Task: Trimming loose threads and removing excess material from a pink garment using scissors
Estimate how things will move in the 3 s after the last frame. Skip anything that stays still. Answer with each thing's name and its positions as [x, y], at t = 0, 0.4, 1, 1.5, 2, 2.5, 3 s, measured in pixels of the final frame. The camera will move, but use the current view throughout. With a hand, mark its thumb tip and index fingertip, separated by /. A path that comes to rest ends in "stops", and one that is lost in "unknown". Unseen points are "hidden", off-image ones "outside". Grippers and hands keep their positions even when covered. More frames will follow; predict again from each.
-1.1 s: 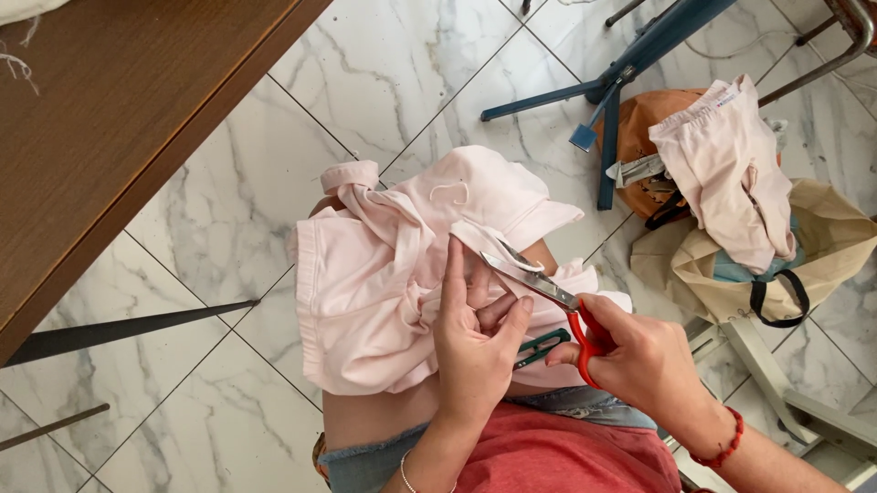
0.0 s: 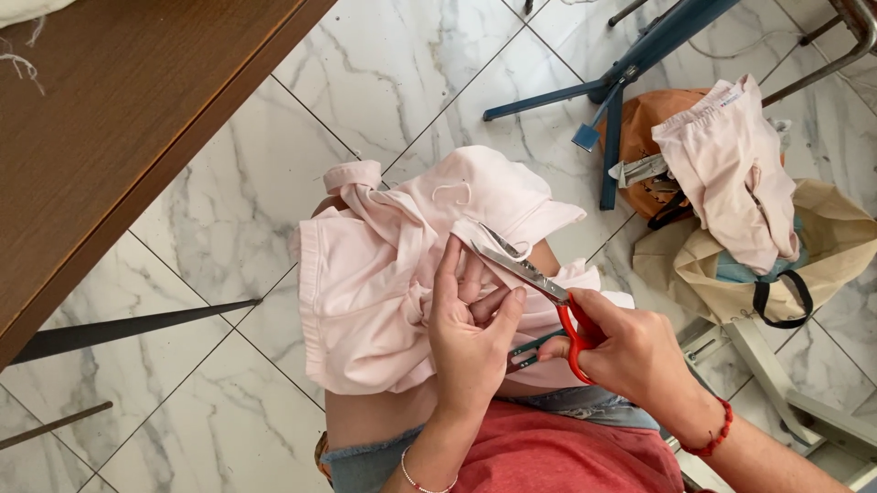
left hand: [520, 295]/[458, 236] [488, 270]/[465, 241] [516, 290]/[459, 239] [504, 282]/[451, 234] stops
right hand: [538, 351]/[579, 323] [551, 340]/[585, 326] [536, 348]/[581, 321] [559, 336]/[588, 327] [537, 330]/[573, 311] [529, 326]/[566, 297] [549, 317]/[575, 305]

